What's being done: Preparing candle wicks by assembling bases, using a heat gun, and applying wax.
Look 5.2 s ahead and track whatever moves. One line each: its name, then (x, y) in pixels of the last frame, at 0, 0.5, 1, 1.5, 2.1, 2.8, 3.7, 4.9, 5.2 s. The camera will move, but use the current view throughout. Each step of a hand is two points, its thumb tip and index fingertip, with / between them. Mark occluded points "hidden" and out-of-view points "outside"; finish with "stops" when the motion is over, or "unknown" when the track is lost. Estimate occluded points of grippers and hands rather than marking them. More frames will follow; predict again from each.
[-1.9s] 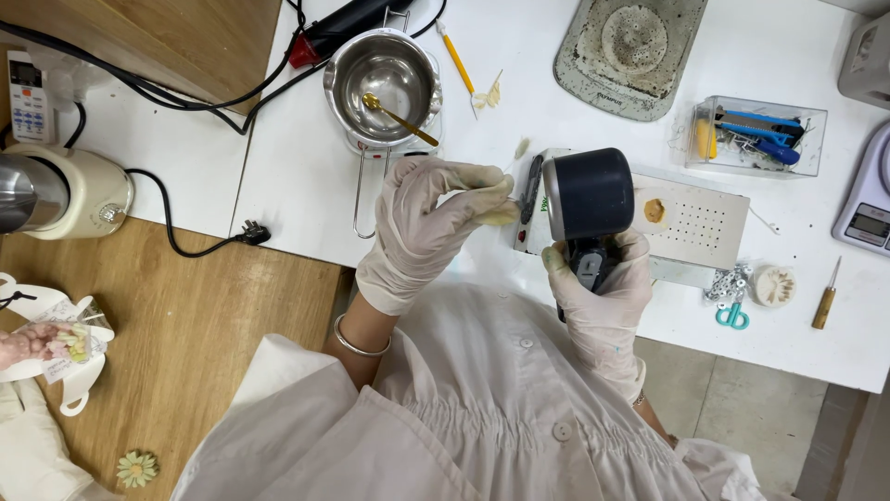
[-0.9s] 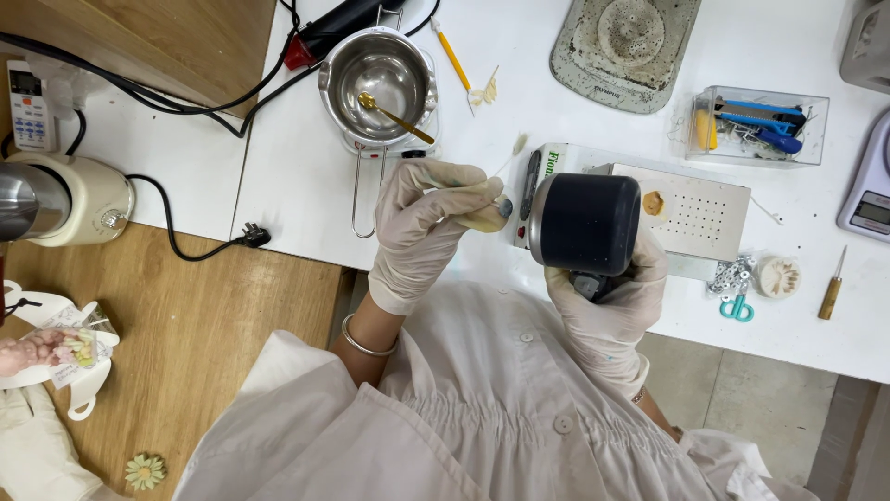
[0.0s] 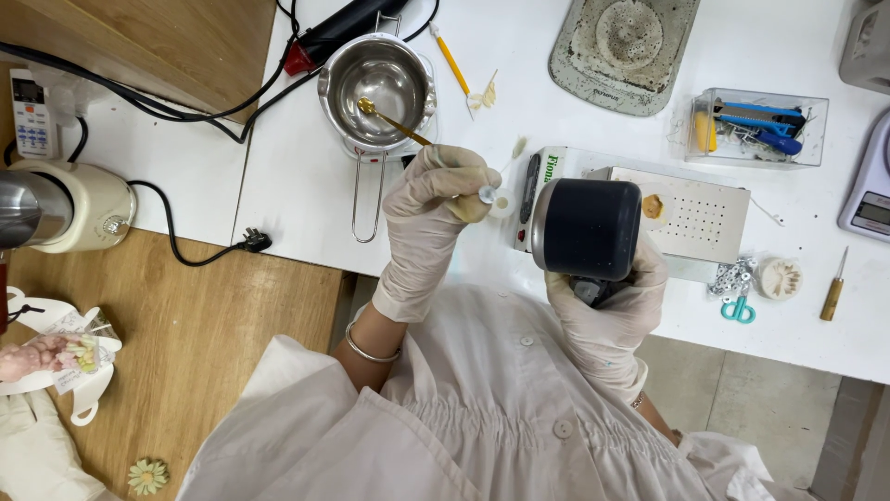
dark blue handheld fan: (587, 238) (576, 237) (578, 232) (585, 224) (585, 215) (582, 213) (585, 211) stops
white wick with round metal base: (483, 195) (475, 172) (475, 168) (484, 171) (494, 174) (512, 188) (501, 185) stops
left hand: (493, 196)/(488, 182) (478, 176)/(475, 163) (474, 168)/(473, 156) (488, 172)/(489, 161) (491, 173)/(499, 162) (501, 180)/(508, 174) (501, 187)/(494, 160) (495, 183)/(496, 171) (493, 187)/(490, 169)
right hand: (549, 262)/(608, 234) (543, 261)/(597, 230) (541, 255)/(597, 231) (545, 245)/(610, 223) (549, 239)/(614, 211) (549, 240)/(610, 216) (556, 242)/(613, 215) stops

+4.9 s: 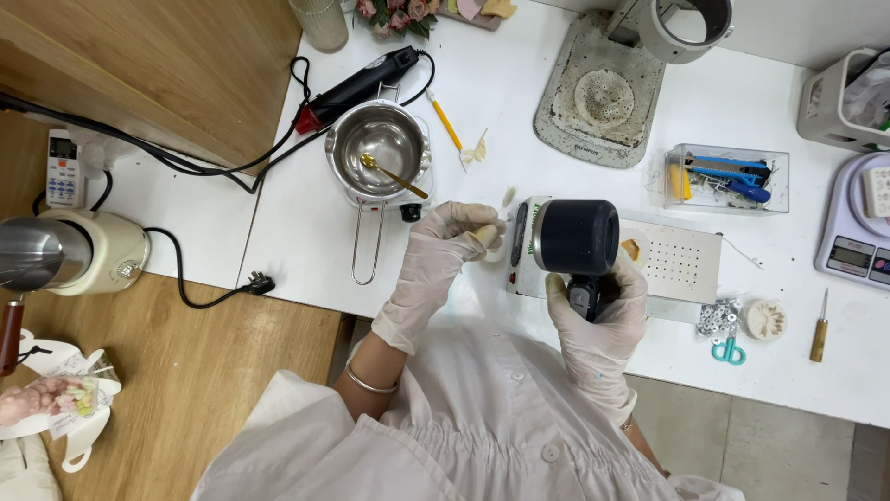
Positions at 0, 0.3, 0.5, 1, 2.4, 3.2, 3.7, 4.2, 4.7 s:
white wick with round metal base: (494, 227) (494, 226) (494, 228) (494, 228) (495, 234) (493, 232) (491, 235) (494, 222) (474, 201)
left hand: (489, 229)/(490, 218) (488, 232)/(485, 216) (487, 232)/(483, 215) (494, 236)/(493, 211) (492, 231)/(501, 233) (487, 236)/(495, 236) (486, 238)/(495, 236) (485, 233)/(487, 233) (468, 215)/(487, 218)
right hand: (551, 282)/(601, 254) (552, 282)/(602, 254) (553, 282)/(604, 258) (554, 283)/(605, 258) (550, 280)/(600, 253) (549, 286)/(597, 259) (548, 286)/(594, 261) (550, 281)/(594, 251) (542, 277)/(579, 245)

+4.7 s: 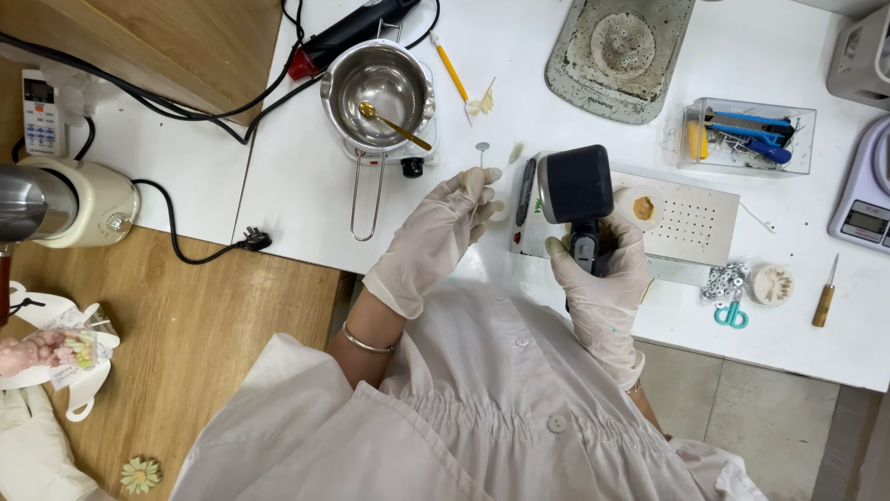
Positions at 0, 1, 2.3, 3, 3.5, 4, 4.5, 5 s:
dark blue handheld fan: (578, 205) (718, 270) (754, 392) (812, 379) (875, 325) (882, 302) (888, 300) outside
white wick with round metal base: (481, 163) (641, 254) (673, 340) (729, 318) (762, 303) (804, 291) (805, 288) (796, 282)
left hand: (475, 178)/(494, 181) (628, 256)/(631, 262) (674, 349)/(671, 346) (731, 316)/(727, 314) (772, 293)/(761, 295) (803, 286)/(788, 278) (811, 280)/(794, 274) (807, 275)/(789, 267)
right hand: (551, 244)/(592, 211) (688, 306)/(737, 274) (726, 410)/(778, 408) (781, 396)/(837, 391) (850, 350)/outside (863, 330)/outside (874, 326)/outside (878, 322)/outside

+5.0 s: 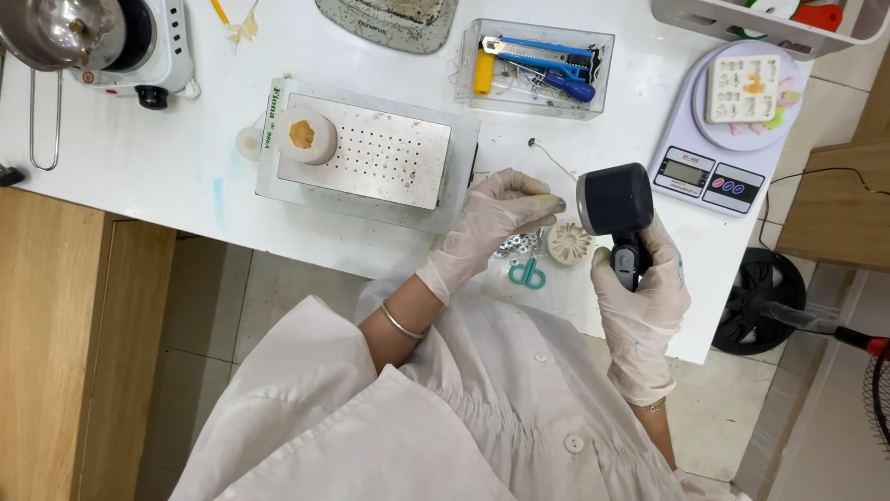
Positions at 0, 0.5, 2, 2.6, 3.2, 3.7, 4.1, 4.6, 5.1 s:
dark blue handheld fan: (619, 218) (633, 219) (636, 174) (648, 180) (633, 182) (625, 186) (622, 180) (620, 185) (616, 184)
white wick with round metal base: (545, 210) (552, 206) (566, 168) (579, 179) (563, 171) (562, 157) (562, 178) (552, 163) (555, 170)
left hand: (550, 201)/(544, 194) (552, 198)/(548, 190) (562, 165)/(557, 159) (579, 178)/(574, 165) (553, 176)/(559, 160) (563, 160)/(557, 146) (564, 181)/(562, 169) (552, 163)/(549, 152) (559, 172)/(554, 162)
right hand: (603, 252)/(644, 217) (612, 252)/(654, 219) (611, 218)/(653, 180) (618, 217)/(652, 186) (609, 218)/(643, 188) (603, 218)/(633, 197) (601, 213)/(631, 188) stops

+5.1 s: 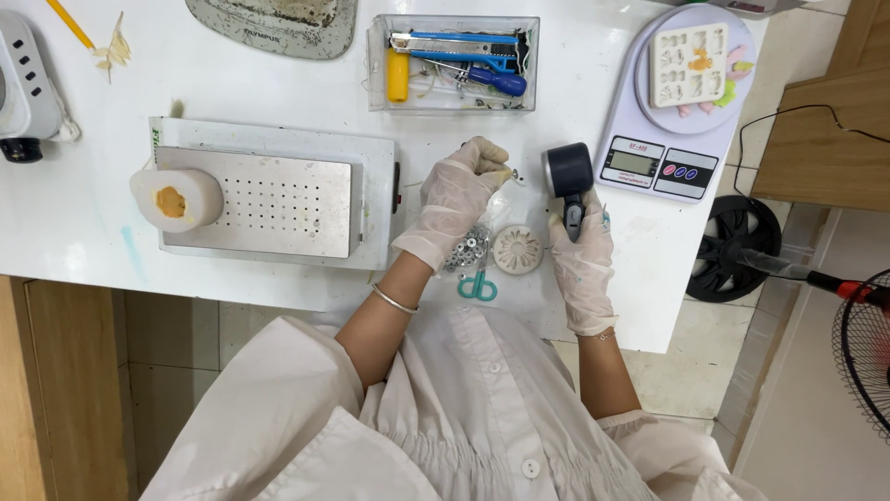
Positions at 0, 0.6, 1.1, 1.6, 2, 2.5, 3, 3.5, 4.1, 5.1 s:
dark blue handheld fan: (570, 186) (543, 192) stops
green-tinted wick with metal base: hidden hidden hidden (534, 29) (480, 50) (414, 37) hidden hidden hidden hidden
blue-handled awl: (492, 79) (492, 79) (492, 79) (492, 79) (492, 79) (492, 79) (487, 52) (485, 50) (486, 42) (497, 54)
left hand: (508, 175)/(502, 162) (465, 79)/(461, 63) (471, 78)/(469, 40) (491, 50)/(499, 21) (474, 34)/(479, 17) (419, 13)/(428, 11) (438, 88)/(448, 67) (461, 52)/(475, 24) (468, 54)/(483, 23) (450, 74)/(446, 62)
right hand: (555, 217)/(583, 182) (561, 221)/(590, 180) (508, 29)/(513, 15) outside outside (489, 97)/(486, 48) (491, 71)/(494, 47) (501, 55)/(497, 24) (505, 86)/(506, 64) (487, 84)/(496, 73)

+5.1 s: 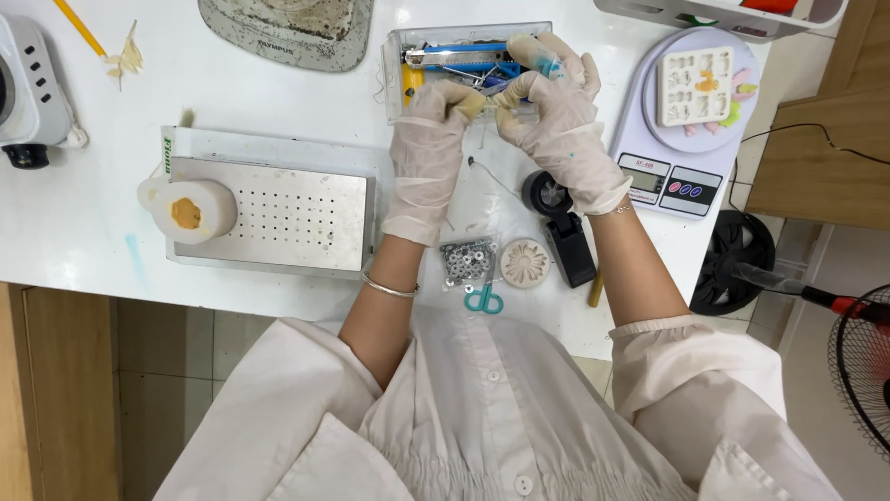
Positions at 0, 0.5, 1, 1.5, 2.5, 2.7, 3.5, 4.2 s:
short bare white wick: (488, 106) (466, 128) (486, 186) (538, 308) (384, 378) (405, 358) (455, 312) (454, 400)
small metal wick base: hidden hidden hidden hidden hidden hidden (480, 274) (473, 392)
left hand: (468, 107)/(465, 96) (446, 120)/(453, 119) (464, 182)/(463, 176) (473, 290)/(487, 294) (379, 397)/(381, 377) (423, 376)/(421, 367) (446, 317)/(447, 309) (423, 422)/(432, 400)
right hand: (502, 116)/(511, 106) (488, 136)/(485, 103) (509, 198)/(503, 186) (575, 316)/(538, 291) (519, 293)/(525, 286) (504, 273)/(506, 263) (478, 277)/(485, 276) (479, 404)/(497, 400)

